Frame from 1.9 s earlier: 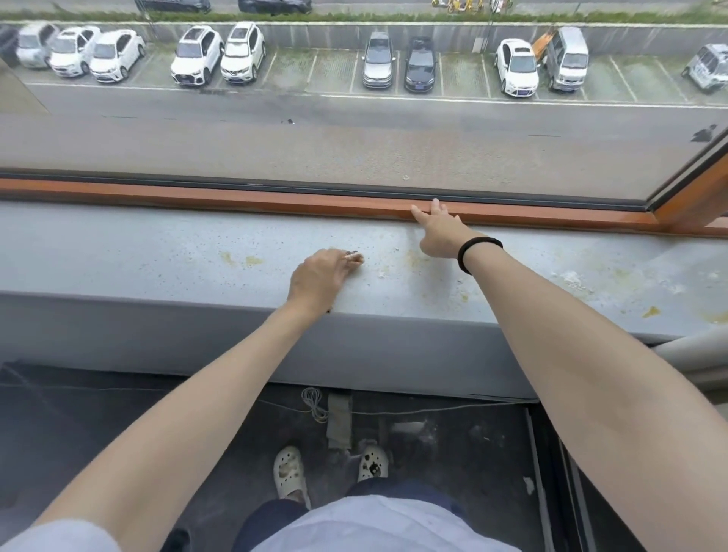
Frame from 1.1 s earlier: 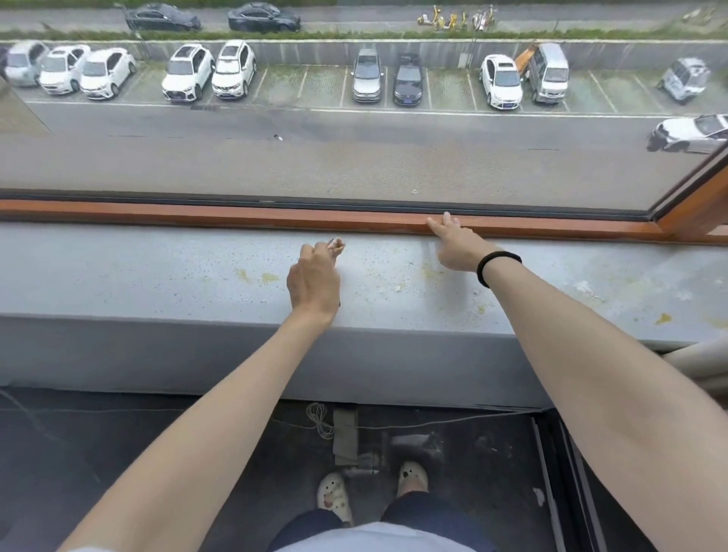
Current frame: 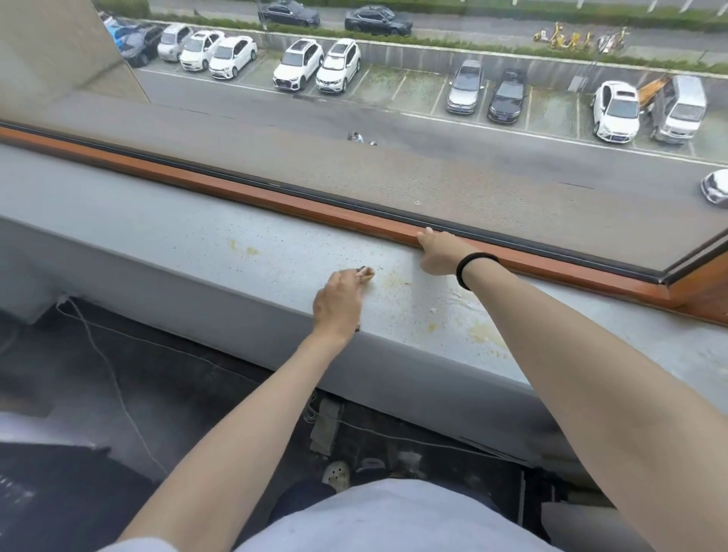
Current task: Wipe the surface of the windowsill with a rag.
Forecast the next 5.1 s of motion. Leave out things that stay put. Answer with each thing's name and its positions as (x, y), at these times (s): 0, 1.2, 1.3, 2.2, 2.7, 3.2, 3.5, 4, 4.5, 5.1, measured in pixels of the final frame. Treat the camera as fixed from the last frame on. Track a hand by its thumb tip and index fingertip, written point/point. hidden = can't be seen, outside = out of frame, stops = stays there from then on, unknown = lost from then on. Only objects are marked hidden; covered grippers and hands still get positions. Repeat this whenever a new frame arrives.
brown rag with dark trim: (363, 278) (385, 243) (390, 244) (398, 316) (388, 361) (405, 292) (409, 287) (406, 281) (416, 284) (417, 280)
left hand: (357, 276)/(351, 278) (380, 236)/(375, 245) (390, 237)/(379, 246) (396, 302)/(400, 308) (409, 341)/(410, 354) (422, 264)/(428, 274) (420, 260)/(432, 270) (411, 255)/(428, 259) (403, 250)/(420, 258) (393, 232)/(402, 236)
right hand: (434, 255)/(422, 230) (438, 257)/(424, 235) (438, 257)/(424, 234) (433, 260)/(423, 230) (459, 288)/(440, 251) (457, 289)/(447, 279) (456, 278)/(450, 278) (446, 297)/(437, 280) (437, 256)/(443, 260) (446, 255)/(442, 269)

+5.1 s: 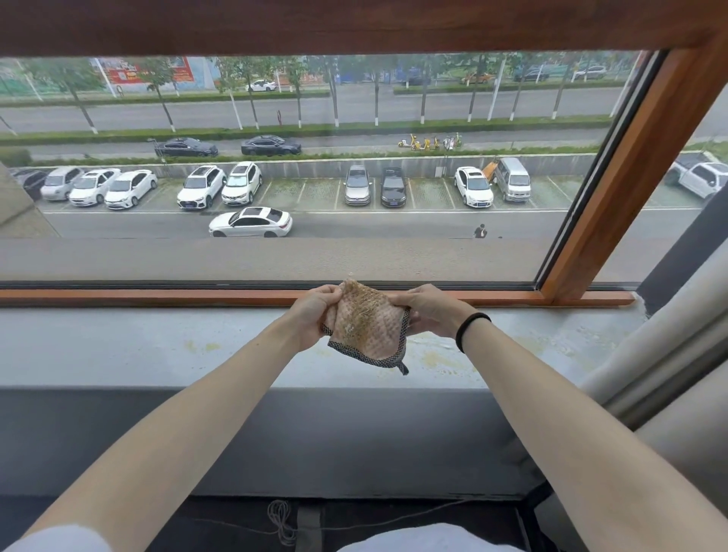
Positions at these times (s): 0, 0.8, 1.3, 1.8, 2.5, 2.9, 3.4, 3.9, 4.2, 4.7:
brown rag with dark trim: (370, 326) (364, 335) (344, 307) (374, 311) (413, 318) (420, 349) (400, 351) (393, 356) (376, 343) (361, 351)
left hand: (341, 294)/(349, 294) (373, 326)/(371, 307) (341, 302)/(339, 302) (368, 316)/(361, 302) (396, 317)/(415, 306) (404, 339)/(431, 346) (381, 346)/(408, 339) (374, 355)/(399, 342) (361, 346)/(381, 333) (344, 351)/(360, 335)
right hand: (387, 300)/(387, 312) (383, 289)/(376, 310) (437, 316)/(425, 297) (443, 306)/(430, 288) (443, 309)/(434, 303) (447, 306)/(433, 300) (447, 307)/(437, 303) (445, 309)/(438, 298) stops

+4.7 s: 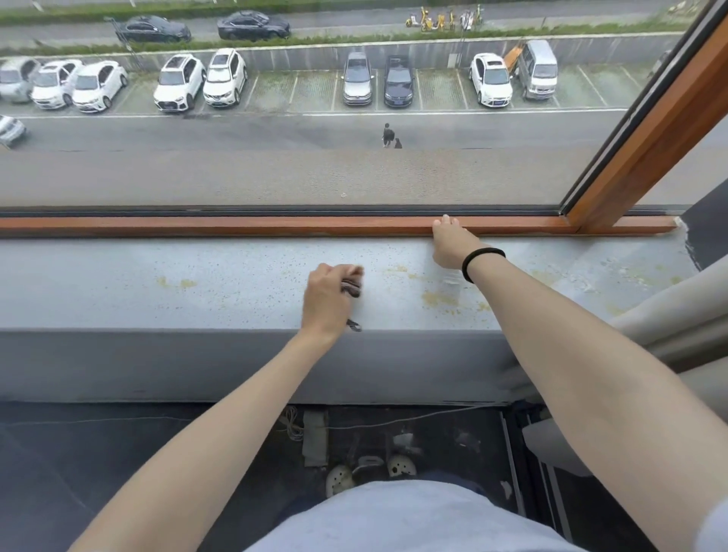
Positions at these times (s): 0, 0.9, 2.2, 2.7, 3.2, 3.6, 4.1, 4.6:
brown rag with dark trim: (351, 288) (351, 275) (459, 264) (425, 268) (427, 286) (427, 287) (429, 252) (496, 259)
left hand: (333, 288)/(351, 270) (331, 277)/(348, 257) (439, 257)/(467, 253) (403, 260)/(437, 252) (404, 283)/(429, 263) (409, 289)/(436, 270) (414, 253)/(436, 241) (480, 251)/(510, 250)
right hand: (450, 241)/(444, 220) (458, 242)/(442, 215) (510, 244)/(485, 213) (510, 243)/(484, 213) (508, 242)/(484, 211) (508, 242)/(485, 212) (532, 247)/(506, 215) (614, 286)/(602, 271)

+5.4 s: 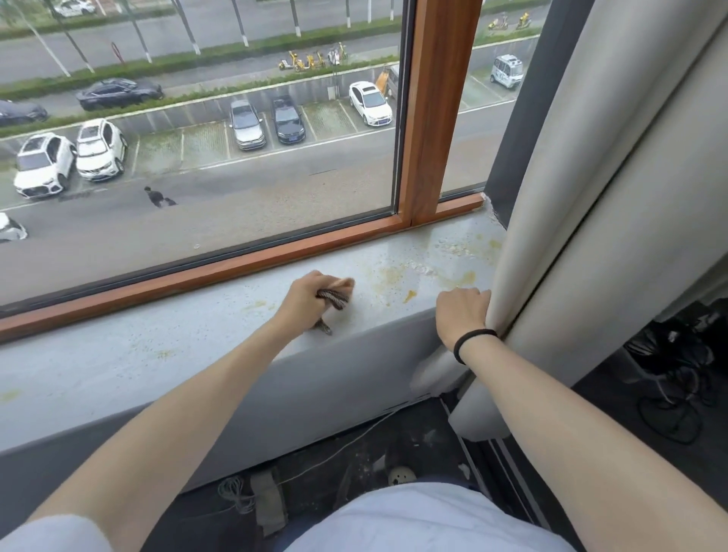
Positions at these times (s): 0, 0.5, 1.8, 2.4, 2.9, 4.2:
brown rag with dark trim: (333, 298) (331, 302) (328, 258) (357, 242) (373, 248) (385, 278)
beige curtain: (614, 205) (604, 230) (635, 218) (641, 197) (655, 209) (661, 212)
left hand: (321, 301)/(343, 290) (321, 303)/(340, 287) (315, 260)/(332, 248) (342, 246)/(356, 237) (357, 242)/(376, 235) (369, 275)/(394, 261)
right hand: (458, 308)/(448, 306) (453, 337)/(452, 339) (502, 299)/(502, 299) (510, 278)/(502, 286) (510, 280)/(507, 285) (508, 292)/(502, 290)

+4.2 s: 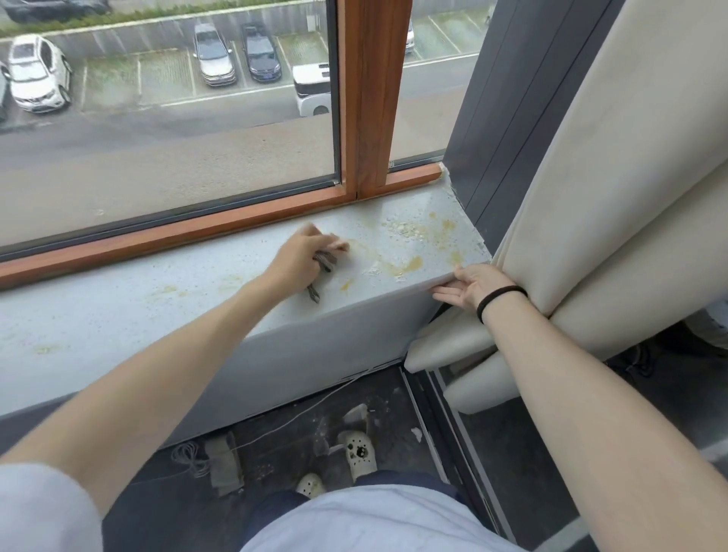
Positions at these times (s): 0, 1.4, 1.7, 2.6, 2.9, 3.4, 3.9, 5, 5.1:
brown rag with dark trim: (324, 261) (352, 296) (225, 277) (320, 265) (369, 277) (358, 221) (402, 294) (408, 217) (413, 223)
beige curtain: (626, 205) (605, 180) (592, 188) (594, 196) (611, 182) (636, 175) (628, 168) (685, 157) (683, 157)
left hand: (305, 257)/(336, 241) (332, 298)/(359, 276) (206, 288)/(212, 267) (307, 276)/(328, 247) (355, 280)/(376, 259) (342, 225)/(356, 206) (383, 292)/(421, 284) (390, 213)/(415, 204) (397, 217)/(419, 213)
right hand: (458, 280)/(454, 276) (468, 279)/(460, 272) (471, 282)/(467, 271) (469, 285)/(462, 273) (470, 282)/(464, 272) (467, 279)/(459, 272) (459, 278)/(452, 272) (483, 257)/(473, 267) (483, 258)/(473, 267)

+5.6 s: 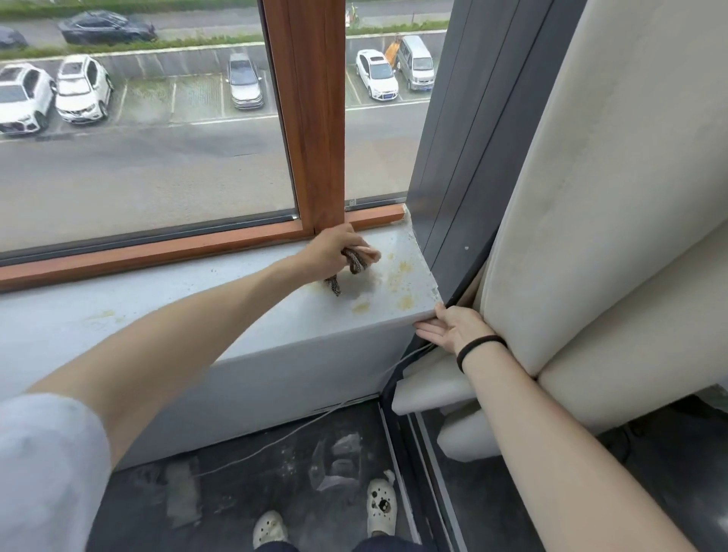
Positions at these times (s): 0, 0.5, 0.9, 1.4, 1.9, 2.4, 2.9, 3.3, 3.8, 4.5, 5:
brown rag with dark trim: (354, 262) (356, 301) (351, 295) (347, 346) (369, 239) (394, 252) (404, 331) (349, 311) (296, 306) (231, 348) (216, 368)
beige curtain: (614, 233) (605, 232) (604, 231) (599, 222) (619, 216) (620, 231) (627, 213) (621, 206) (614, 209) (571, 219) (513, 228)
left hand: (338, 256)/(365, 253) (339, 293)/(375, 288) (339, 289)/(369, 276) (326, 335)/(365, 325) (354, 232)/(381, 227) (376, 248)/(407, 240) (391, 325)/(420, 325) (343, 301)/(356, 301) (280, 305)/(303, 292) (209, 355)/(233, 329) (188, 377)/(218, 351)
right hand: (434, 308)/(430, 315) (433, 307)/(428, 313) (434, 307)/(428, 312) (435, 309)/(430, 312) (437, 308)/(431, 313) (434, 309)/(426, 315) (436, 309)/(420, 318) (436, 305)/(424, 327) (436, 331)/(415, 343) (401, 359)/(387, 361) (334, 380)/(338, 371)

